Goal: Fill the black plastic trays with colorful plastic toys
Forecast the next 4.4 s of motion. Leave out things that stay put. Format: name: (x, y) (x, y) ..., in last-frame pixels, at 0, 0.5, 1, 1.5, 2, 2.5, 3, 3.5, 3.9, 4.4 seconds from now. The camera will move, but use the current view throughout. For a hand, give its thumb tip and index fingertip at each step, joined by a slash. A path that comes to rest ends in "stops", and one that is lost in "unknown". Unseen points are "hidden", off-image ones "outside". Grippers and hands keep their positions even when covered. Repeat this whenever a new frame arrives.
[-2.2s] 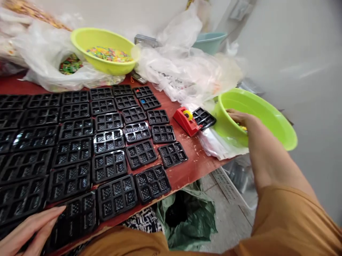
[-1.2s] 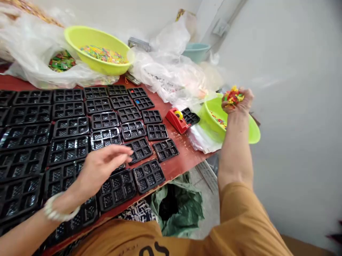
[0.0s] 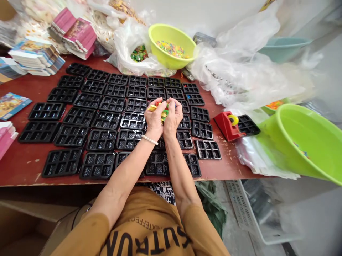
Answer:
handful of colorful plastic toys: (159, 109) (157, 112) (140, 116) (110, 117) (73, 144) (84, 140) (86, 138) (87, 135) (84, 131) (51, 136)
red plastic toy: hidden hidden hidden hidden (124, 130) (118, 136) (120, 135) stops
spiky green plastic toy: hidden hidden hidden hidden hidden hidden (113, 150) (116, 147) (115, 148) (101, 149)
left hand: (167, 100)/(161, 99) (163, 105)/(158, 102) (136, 99)/(131, 102) (113, 105)/(109, 103) (74, 136)/(70, 133) (76, 128)/(79, 125) (79, 128)/(80, 121) (81, 127)/(79, 118) (74, 121)/(75, 113) (33, 127)/(33, 119)
right hand: (172, 101)/(168, 100) (169, 104)/(163, 101) (159, 111)/(150, 111) (145, 115)/(145, 113) (126, 132)/(117, 129) (112, 136)/(118, 135) (118, 141)/(117, 138) (118, 148)/(117, 145) (119, 145)/(118, 147) (103, 147)/(103, 150)

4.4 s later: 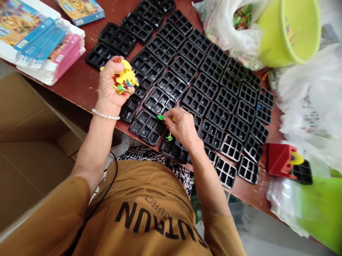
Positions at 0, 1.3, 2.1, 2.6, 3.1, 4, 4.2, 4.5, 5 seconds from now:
handful of colorful plastic toys: (123, 77) (100, 69) (94, 58) (89, 27) (90, 31) (90, 29) (91, 30) (92, 28) (95, 28)
spiky green plastic toy: (161, 117) (147, 116) stops
yellow plastic toy: hidden (183, 74) (172, 77) stops
yellow plastic toy: hidden hidden (200, 67) (195, 50) (204, 40) (192, 45) stops
blue plastic toy: hidden hidden hidden hidden hidden hidden hidden (200, 38) (197, 30)
left hand: (119, 58)/(115, 46) (63, 39)/(88, 40) (92, 47)/(88, 42) (83, 4)/(87, 11) (89, 23)/(85, 14) (88, 22)/(81, 10) (88, 23)/(82, 11) (88, 23)/(83, 8) (96, 20)/(91, 13)
right hand: (164, 116)/(162, 119) (173, 65)/(171, 77) (199, 55)/(202, 53) (187, 55)/(187, 54) (200, 42)/(199, 47) (203, 34)/(200, 38) (207, 24)/(207, 26) (203, 26)/(202, 26) unknown

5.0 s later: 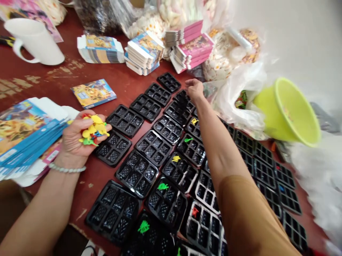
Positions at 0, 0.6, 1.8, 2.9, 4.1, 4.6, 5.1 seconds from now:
handful of colorful plastic toys: (94, 129) (95, 127) (94, 123) (96, 123) (84, 124) stops
yellow plastic toy: hidden hidden hidden hidden (117, 110) (148, 88) (144, 97)
yellow plastic toy: hidden hidden hidden (105, 107) (114, 130) stops
left hand: (97, 124)/(94, 115) (95, 115)/(93, 110) (93, 111)/(97, 108) (95, 111)/(97, 109) (81, 104)/(86, 106) (81, 106)/(85, 106) (82, 104)/(85, 106)

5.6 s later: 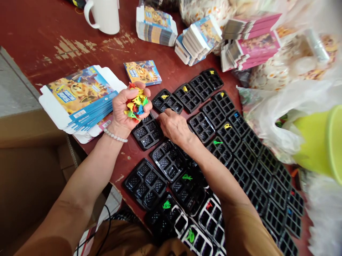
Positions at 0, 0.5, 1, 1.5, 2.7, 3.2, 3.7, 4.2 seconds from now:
handful of colorful plastic toys: (137, 103) (134, 102) (139, 104) (139, 107) (138, 111) (146, 114) (154, 130) (156, 134)
yellow plastic toy: (155, 118) (150, 118) (146, 119) stops
green plastic toy: hidden hidden (135, 114) (168, 91) (201, 80) stops
left hand: (138, 82)/(140, 85) (136, 82)/(139, 85) (141, 90)/(143, 88) (145, 93)/(146, 90) (146, 97)/(146, 94) (152, 100)/(157, 100) (165, 128)/(165, 124) (168, 131)/(172, 126)
right hand: (163, 119)/(160, 120) (165, 119)/(160, 120) (148, 119)/(144, 118) (176, 90)/(172, 94) unknown

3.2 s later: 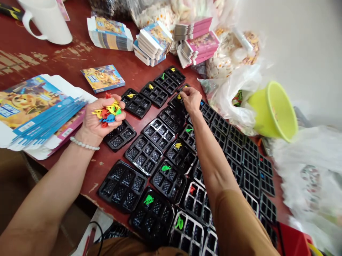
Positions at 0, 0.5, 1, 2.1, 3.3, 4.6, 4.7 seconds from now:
handful of colorful plastic toys: (108, 112) (120, 127) (122, 130) (123, 128) hidden (76, 187) (77, 185)
red plastic toy: hidden hidden (134, 112) (169, 110) stops
left hand: (112, 99)/(115, 97) (131, 123)/(129, 119) (133, 125)/(136, 120) (130, 122)/(135, 120) unknown
right hand: (183, 92)/(182, 90) (120, 105)/(120, 112) (133, 99)/(134, 104) (134, 120)/(127, 115) (121, 155)/(119, 150) (147, 137)/(142, 136) (148, 134)/(142, 133)

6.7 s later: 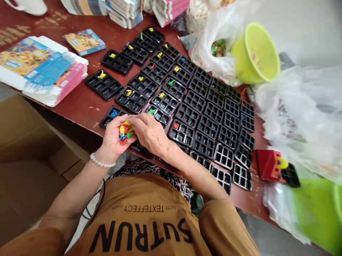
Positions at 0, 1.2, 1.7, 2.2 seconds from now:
handful of colorful plastic toys: (126, 132) (159, 131) (165, 124) (174, 111)
yellow plastic toy: (127, 123) (191, 109) (192, 109) hidden
left hand: (129, 116)/(131, 119) (165, 121)/(168, 121) (170, 116)/(173, 114) (177, 103)/(181, 101)
right hand: (133, 126)/(125, 122) (189, 108)/(186, 109) (196, 97)/(195, 98) (180, 111)/(176, 105)

